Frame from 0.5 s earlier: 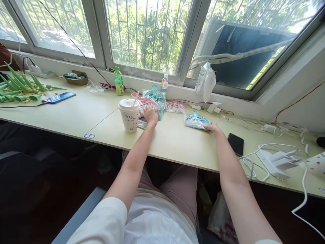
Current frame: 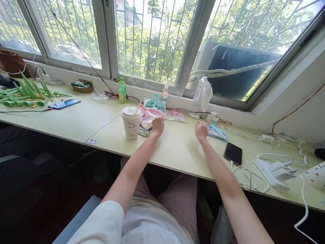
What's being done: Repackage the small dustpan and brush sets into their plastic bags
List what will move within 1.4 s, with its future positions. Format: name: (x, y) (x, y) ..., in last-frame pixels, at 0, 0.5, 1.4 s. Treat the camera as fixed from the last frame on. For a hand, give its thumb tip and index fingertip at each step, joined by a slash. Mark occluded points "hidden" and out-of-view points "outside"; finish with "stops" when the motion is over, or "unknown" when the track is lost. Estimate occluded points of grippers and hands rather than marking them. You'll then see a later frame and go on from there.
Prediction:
bagged pink dustpan and brush set: (149, 117) (177, 126) (177, 122)
left hand: (164, 119)/(166, 121) (184, 130)/(185, 129) (169, 119)/(170, 119)
right hand: (197, 123)/(196, 123) (187, 127)/(187, 128) (196, 123)/(194, 125)

